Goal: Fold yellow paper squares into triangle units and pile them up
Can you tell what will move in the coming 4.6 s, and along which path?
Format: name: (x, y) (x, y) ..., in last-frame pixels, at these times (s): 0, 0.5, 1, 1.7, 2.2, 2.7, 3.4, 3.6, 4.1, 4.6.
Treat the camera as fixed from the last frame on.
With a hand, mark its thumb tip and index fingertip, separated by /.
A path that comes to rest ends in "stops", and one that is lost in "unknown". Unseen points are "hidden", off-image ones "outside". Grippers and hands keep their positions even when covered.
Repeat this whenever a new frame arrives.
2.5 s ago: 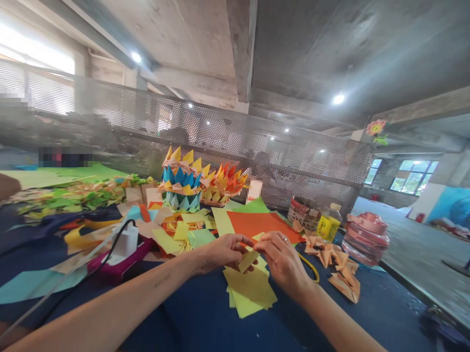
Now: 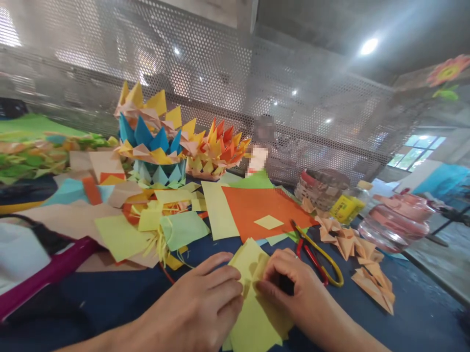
folded yellow paper square: (250, 269) (253, 270) (252, 270) (255, 275) (249, 273) (251, 282) (251, 300) (252, 301) (250, 300) (251, 293)
left hand: (244, 304)/(249, 305) (228, 306)/(257, 299) (227, 317)/(255, 309) (214, 313)/(253, 320) (222, 269)/(256, 277) (240, 298)/(240, 323) (252, 297)/(250, 316) (253, 297)/(251, 318) (246, 299)/(256, 301) (241, 336)/(251, 340)
right hand: (257, 279)/(270, 292) (258, 282)/(270, 292) (264, 285)/(263, 274) (270, 287)/(260, 268) (275, 285)/(262, 279) (264, 286)/(266, 290) (260, 311)/(260, 319) (261, 311)/(259, 318) (261, 312)/(260, 318) (257, 312)/(260, 314)

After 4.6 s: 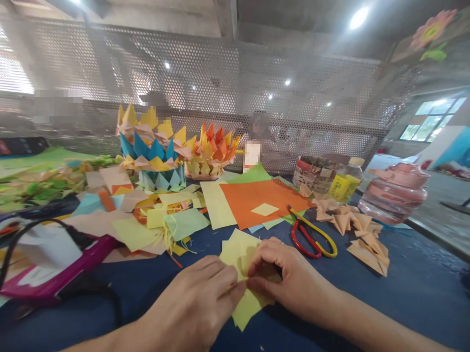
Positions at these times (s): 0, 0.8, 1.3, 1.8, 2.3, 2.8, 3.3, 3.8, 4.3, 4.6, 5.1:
folded yellow paper square: (243, 265) (242, 266) (246, 265) (243, 263) (244, 260) (240, 268) (234, 277) (241, 282) (242, 275) stops
left hand: (232, 295)/(244, 300) (232, 304)/(242, 292) (230, 302)/(242, 296) (231, 303)/(245, 292) (234, 288)/(245, 284) (221, 267)/(229, 275) (216, 261)/(226, 276) (223, 284)/(246, 285) (224, 281)/(237, 298) (221, 281)/(231, 303) (237, 282)/(235, 293)
right hand: (251, 280)/(252, 281) (253, 266)/(256, 268) (259, 247)/(253, 234) (252, 250)/(248, 233) (260, 245)/(244, 244) (258, 269)/(249, 281) (262, 266)/(246, 274) (265, 270)/(255, 289) (274, 285)/(250, 295) (259, 286)/(255, 290) (246, 289)/(251, 294)

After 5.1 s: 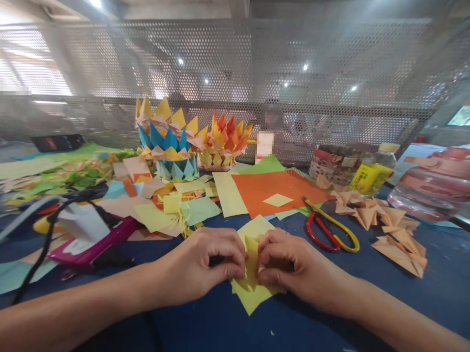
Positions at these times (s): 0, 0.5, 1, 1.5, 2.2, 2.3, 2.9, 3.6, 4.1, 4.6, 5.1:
left hand: (247, 267)/(245, 278) (246, 265)/(245, 275) (241, 279)/(248, 291) (239, 295)/(247, 301) (238, 299)/(253, 295) (236, 298)/(249, 292) (221, 303)/(245, 297) (220, 311)/(245, 303) (223, 237)/(247, 249) (225, 245)/(254, 240) (222, 252)/(257, 261)
right hand: (257, 276)/(262, 281) (252, 270)/(260, 272) (252, 271)/(261, 269) (252, 265)/(260, 269) (253, 266)/(261, 269) (253, 269)/(259, 265) (263, 259)/(263, 249) (260, 264)/(265, 247) (261, 256)/(257, 241) (269, 255)/(249, 249) (270, 253)/(251, 255)

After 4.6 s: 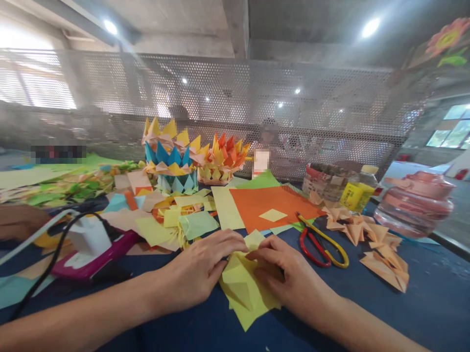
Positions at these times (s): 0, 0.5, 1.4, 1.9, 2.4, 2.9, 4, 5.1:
folded yellow paper square: (241, 278) (245, 282) (249, 270) (250, 278) (247, 278) (244, 275) (241, 272) (244, 271)
left hand: (222, 260)/(250, 254) (220, 267)/(253, 275) (237, 270)/(246, 279) (244, 282)/(243, 295) (239, 281)/(240, 296) (237, 291)/(244, 295) (236, 284)/(236, 300) (234, 285)/(238, 295)
right hand: (264, 269)/(245, 263) (264, 267)/(247, 269) (269, 264)/(258, 280) (267, 282)/(249, 283) (257, 290)/(253, 299) (265, 277)/(253, 287) (254, 280)/(253, 291) (255, 277)/(256, 286)

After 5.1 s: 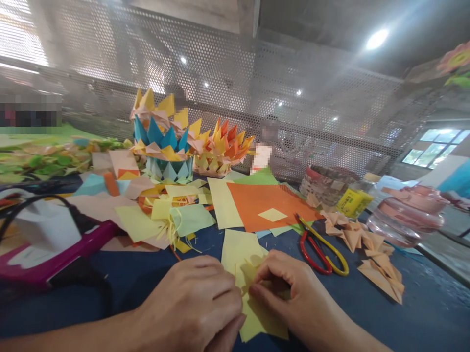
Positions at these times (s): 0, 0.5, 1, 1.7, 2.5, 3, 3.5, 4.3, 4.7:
folded yellow paper square: (248, 279) (249, 279) (250, 278) (251, 277) (256, 272) (256, 274) (255, 274) (256, 274) (248, 276)
left hand: (242, 301)/(242, 311) (244, 299)/(241, 314) (243, 302)/(240, 322) (249, 310)/(243, 317) (243, 306)/(244, 314) (247, 306)/(242, 318) (251, 303)/(246, 322) (244, 298)/(245, 311) (231, 264)/(258, 259)
right hand: (257, 285)/(258, 296) (259, 287)/(259, 292) (259, 282)/(269, 285) (261, 279)/(272, 291) (274, 283)/(271, 271) (268, 283)/(270, 267) (262, 288)/(268, 262) (275, 280)/(268, 263) (276, 279)/(267, 265)

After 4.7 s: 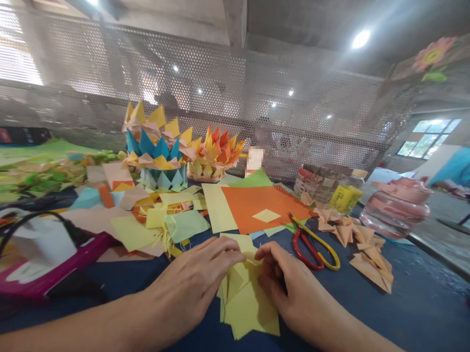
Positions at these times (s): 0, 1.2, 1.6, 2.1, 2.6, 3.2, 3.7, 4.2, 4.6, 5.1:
left hand: (223, 265)/(248, 259) (222, 276)/(235, 289) (227, 287)/(239, 290) (235, 292)/(242, 308) (236, 280)/(234, 296) (234, 273)/(226, 289) (234, 274)/(222, 290) (231, 282)/(218, 294) (230, 273)/(214, 285) (227, 273)/(215, 283)
right hand: (268, 278)/(259, 265) (259, 267)/(259, 272) (253, 293)/(255, 297) (256, 296)/(256, 293) (251, 292)/(262, 301) (258, 281)/(261, 294) (258, 287)/(262, 293) (254, 283)/(261, 294) (257, 284)/(261, 295) (259, 284)/(263, 290)

